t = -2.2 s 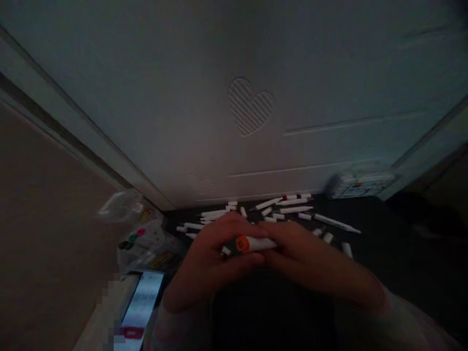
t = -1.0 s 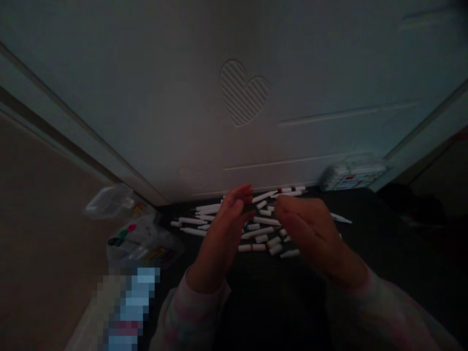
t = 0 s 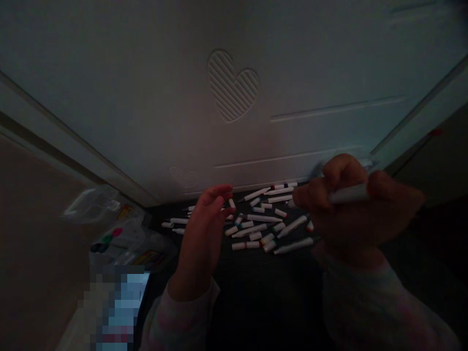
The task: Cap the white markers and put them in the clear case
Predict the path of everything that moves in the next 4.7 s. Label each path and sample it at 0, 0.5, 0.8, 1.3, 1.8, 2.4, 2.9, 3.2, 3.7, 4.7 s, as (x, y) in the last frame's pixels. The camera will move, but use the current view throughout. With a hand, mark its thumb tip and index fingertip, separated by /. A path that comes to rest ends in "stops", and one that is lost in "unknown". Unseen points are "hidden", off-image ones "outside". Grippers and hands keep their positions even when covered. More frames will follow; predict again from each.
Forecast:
white marker with orange ends: (350, 194) (317, 187) (300, 201) (241, 184) (223, 186) (212, 185) (229, 195) (225, 195) (225, 197) (202, 194)
white cap with purple top: hidden hidden hidden (301, 201) hidden hidden (293, 210) (305, 203) stops
left hand: (222, 196)/(226, 190) (254, 215)/(251, 205) (288, 230)/(285, 212) (262, 192)/(258, 191) (243, 191)/(238, 189) (231, 190)/(227, 189) (238, 195)/(236, 192) (234, 194)/(233, 192) (233, 197)/(233, 192) (214, 194)/(214, 191)
right hand: (362, 162)/(315, 189) (329, 157)/(311, 180) (307, 177)/(287, 188) (313, 168)/(305, 167) (289, 204)/(288, 204) (284, 204)/(282, 202) (291, 221)/(286, 213) (284, 208)/(280, 204) (287, 207)/(283, 204) (277, 213)/(280, 215)

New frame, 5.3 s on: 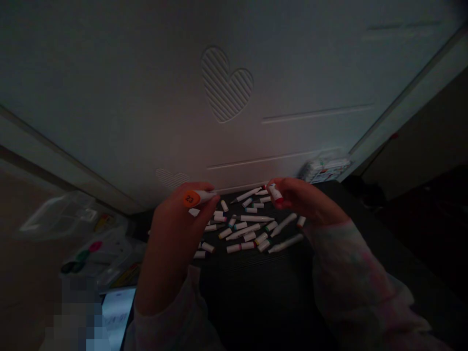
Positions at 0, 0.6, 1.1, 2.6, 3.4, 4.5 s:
white marker with orange ends: (200, 197) (200, 197) (199, 198) (205, 196) (213, 198) (199, 198)
white cap with red top: (276, 195) (278, 194) hidden (267, 209) stops
left hand: (215, 197)/(212, 194) (215, 198)/(212, 194) (215, 198)/(212, 193) (220, 198)/(218, 195) (225, 198)/(223, 195) (220, 200)/(217, 197)
right hand: (275, 191)/(275, 197) (273, 187)/(275, 192) (268, 194)/(269, 200) (273, 193)/(276, 200) (277, 191)/(277, 196) (302, 225)/(298, 220)

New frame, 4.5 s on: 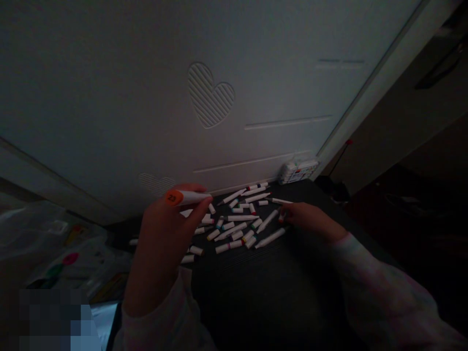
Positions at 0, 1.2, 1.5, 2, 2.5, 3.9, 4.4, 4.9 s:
white marker with orange ends: (188, 198) (202, 200) (217, 203) (232, 208) (235, 208) (206, 195) (206, 188) (201, 182)
white cap with orange top: (282, 216) (270, 203) (256, 203) (249, 207) (252, 204) (250, 185) (232, 193) (235, 185)
left hand: (208, 199)/(205, 197) (211, 200)/(210, 193) (218, 200)/(221, 193) (224, 207)/(233, 200) (228, 206)/(234, 203) (195, 179)/(214, 192) (197, 180)/(205, 181) (194, 175)/(204, 178)
right hand: (284, 220)/(280, 217) (268, 207)/(266, 206) (256, 210)/(253, 207) (247, 215)/(247, 209) (250, 211)/(244, 205) (248, 195)/(251, 187) (226, 201)/(220, 197) (237, 186)/(229, 181)

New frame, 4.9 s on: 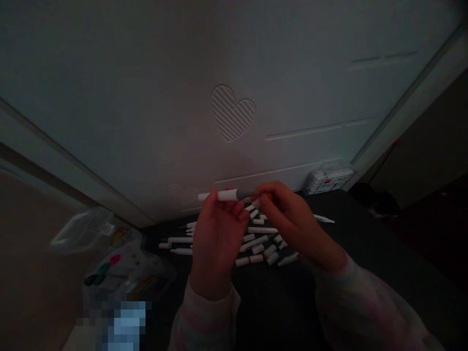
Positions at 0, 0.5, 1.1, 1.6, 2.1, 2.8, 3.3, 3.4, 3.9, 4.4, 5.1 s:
white marker with orange ends: (223, 196) (249, 197) (237, 205) (226, 213) (208, 211) (225, 216) (243, 209) (246, 208) (254, 206) (255, 208) (256, 213)
white cap with orange top: (257, 202) (261, 202) (267, 203) (259, 206) (215, 189) (190, 187) (152, 190) (163, 189) (188, 192) (191, 194) (190, 195)
left hand: (216, 189)/(226, 193) (237, 189)/(252, 203) (246, 213)/(252, 207) (254, 212)/(254, 212) (211, 189)/(221, 191) (182, 190)/(191, 189) (142, 196)/(145, 179) (155, 194)/(155, 179) (177, 191)/(185, 188) (181, 191)/(188, 192) (180, 192)/(186, 194)
right hand: (259, 201)/(251, 196) (256, 204)/(249, 193) (261, 212)/(249, 194) (256, 214)/(257, 204) (231, 235)/(233, 225) (239, 232)/(234, 226) (249, 218)/(238, 214) (252, 218)/(243, 213) (258, 220)/(254, 212) (258, 221)/(251, 216) (260, 224)/(254, 215)

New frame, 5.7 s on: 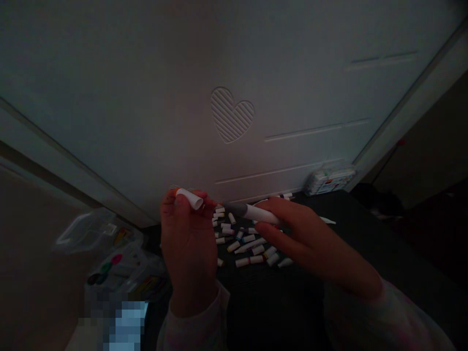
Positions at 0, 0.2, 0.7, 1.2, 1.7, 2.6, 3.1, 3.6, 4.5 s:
white marker with orange ends: (256, 214) (256, 213) (252, 212) (253, 218) (256, 217) (258, 218) (254, 245) (268, 253) (260, 256)
white cap with orange top: (190, 199) (188, 199) (180, 199) (179, 199) (189, 199) (224, 212) (225, 248) (233, 260) hidden
left hand: (180, 197)/(183, 197) (178, 196)/(181, 197) (170, 195)/(174, 198) (169, 197)/(173, 197) (183, 192)/(177, 193) (211, 207)/(213, 196) (228, 236)/(240, 244) (253, 244)/(254, 263) (241, 245)/(242, 250)
right hand: (256, 227)/(251, 224) (256, 228)/(251, 226) (263, 224)/(246, 213) (258, 230)/(248, 214) (261, 227)/(252, 218) (270, 225)/(257, 223) (263, 250)/(259, 253) (276, 259)/(266, 253) (271, 266)/(266, 273)

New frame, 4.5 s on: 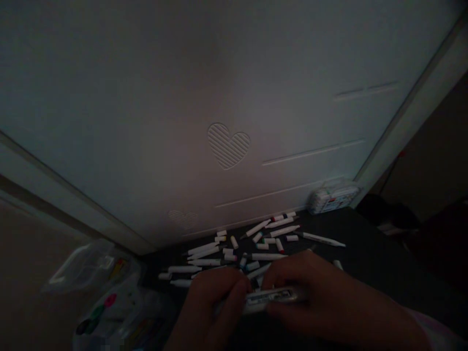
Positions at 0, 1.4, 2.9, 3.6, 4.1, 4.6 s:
white marker with orange ends: (263, 299) (259, 263) (325, 252) (369, 250) (342, 266) (281, 305)
white cap with orange top: hidden (237, 254) (309, 204) (381, 203) (365, 218) (278, 272)
clear plastic marker case: (121, 314) (121, 314) (250, 325) outside outside (273, 340)
left hand: (242, 286)/(244, 290) (124, 347)/outside outside/(206, 272) outside/(248, 302) outside/(247, 305) outside/(238, 298)
right hand: (277, 313)/(271, 321) (274, 284)/(256, 268) (318, 236)/(309, 187) (367, 217)/(342, 199) (350, 231)/(309, 214) (280, 298)/(266, 260)

